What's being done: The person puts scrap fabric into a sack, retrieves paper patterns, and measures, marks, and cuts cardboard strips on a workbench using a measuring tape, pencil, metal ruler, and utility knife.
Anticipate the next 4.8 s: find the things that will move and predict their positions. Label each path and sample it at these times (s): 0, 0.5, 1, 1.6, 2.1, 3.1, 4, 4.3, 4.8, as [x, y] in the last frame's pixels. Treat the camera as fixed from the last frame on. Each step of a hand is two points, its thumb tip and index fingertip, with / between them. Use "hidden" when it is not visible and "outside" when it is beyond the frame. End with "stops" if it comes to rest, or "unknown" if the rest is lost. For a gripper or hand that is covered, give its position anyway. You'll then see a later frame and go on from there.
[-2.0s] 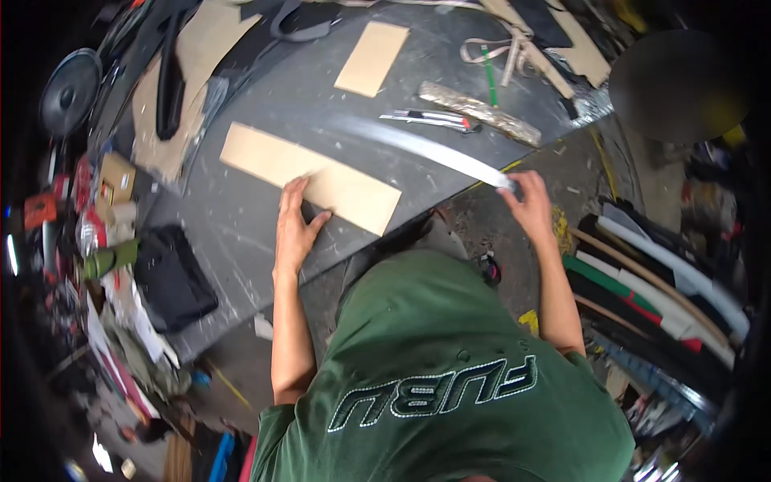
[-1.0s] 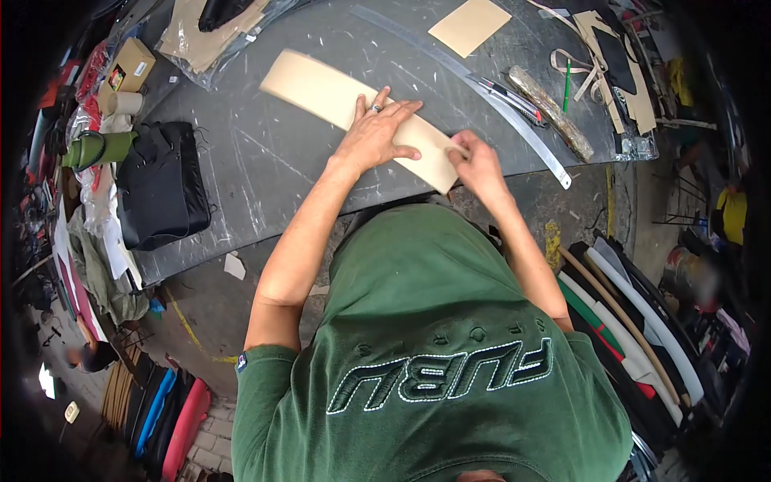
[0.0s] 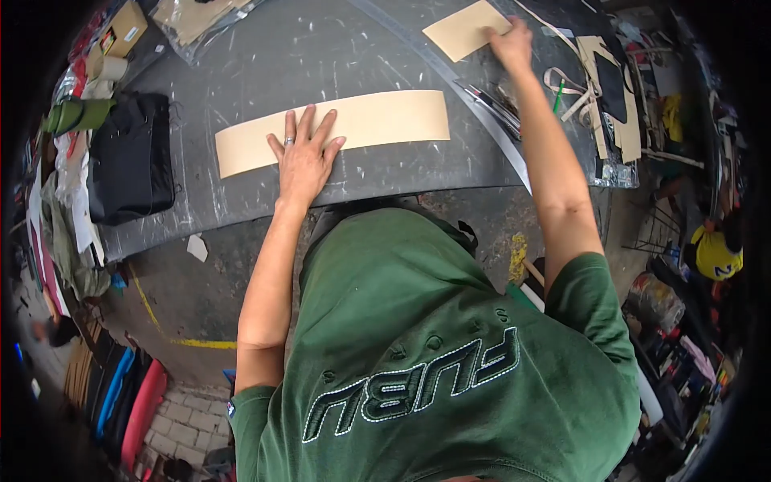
long tan cardboard strip: [334, 125] [333, 126] [366, 137] [366, 137] [366, 137] [366, 137] [366, 137] hidden hidden
creased tan paper pattern: [466, 30] [464, 24] [332, 106] [336, 117] [329, 121] stops
long metal ruler: [464, 94] [464, 94] [464, 94] [481, 109] [397, 124] [381, 134] stops
left hand: [341, 140]/[330, 113] [315, 125]/[304, 108] [262, 137]/[248, 124] [262, 143]/[237, 122] [266, 145]/[242, 123] [351, 168]/[350, 138] stops
right hand: [486, 28]/[513, 17] [390, 35]/[388, 24] [486, 148]/[497, 140] [519, 183]/[524, 172] [432, 167]/[430, 165] [438, 113]/[444, 105] [437, 119]/[445, 108] [443, 121]/[446, 115] [443, 122]/[447, 114]

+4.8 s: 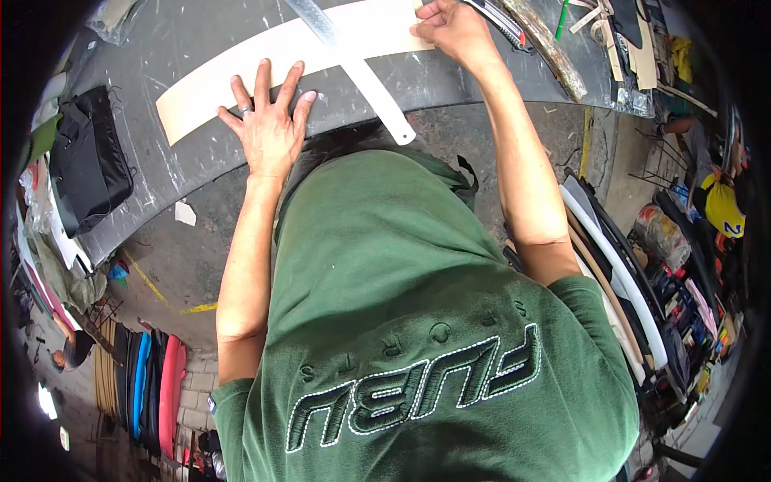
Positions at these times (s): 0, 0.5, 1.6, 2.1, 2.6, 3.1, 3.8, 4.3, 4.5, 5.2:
long metal ruler: [345, 55] [345, 55] [345, 55] [345, 55] [345, 55] [345, 55] [333, 30] [377, 29] [376, 19] [396, 28]
green pencil: [561, 17] [561, 17] [561, 17] [561, 17] [561, 17] [561, 17] [561, 17] [561, 17] [561, 17] [577, 29]
right hand: [423, 29]/[426, 20] [422, 30]/[427, 21] [417, 29]/[424, 18] [417, 28]/[425, 19] [417, 29]/[426, 18] [413, 32]/[423, 20] [420, 30]/[423, 23] [416, 28]/[425, 22] [448, 13]/[455, 13] [578, 22]/[579, 27]

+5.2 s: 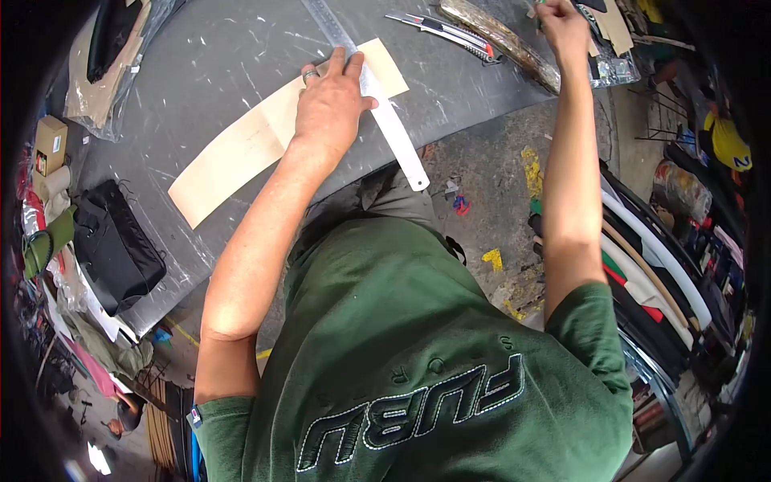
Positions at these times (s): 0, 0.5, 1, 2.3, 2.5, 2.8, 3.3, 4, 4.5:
long metal ruler: [366, 78] [378, 88] [378, 88] [378, 88] [378, 88] [377, 86] [375, 87] [380, 92] [382, 91]
green pencil: [538, 17] [428, 80] [431, 93] hidden hidden hidden hidden hidden hidden
red and black utility knife: [452, 35] [452, 35] [452, 35] [435, 27] [433, 30] [472, 79] [429, 165] [439, 156] [439, 157]
left hand: [372, 101]/[354, 57] [378, 94]/[359, 50] [372, 95]/[358, 50] [372, 93]/[356, 52] [373, 93]/[356, 50] [374, 93]/[356, 52] [363, 84]/[355, 47] [377, 89]/[358, 46] [379, 88]/[363, 44]
right hand: [537, 11]/[540, 15] [409, 69]/[412, 58] [412, 87]/[411, 77] [450, 33]/[453, 16] [447, 45]/[450, 28] [455, 83]/[462, 81] [415, 166]/[419, 162] [419, 147]/[421, 160] [419, 146]/[422, 161]

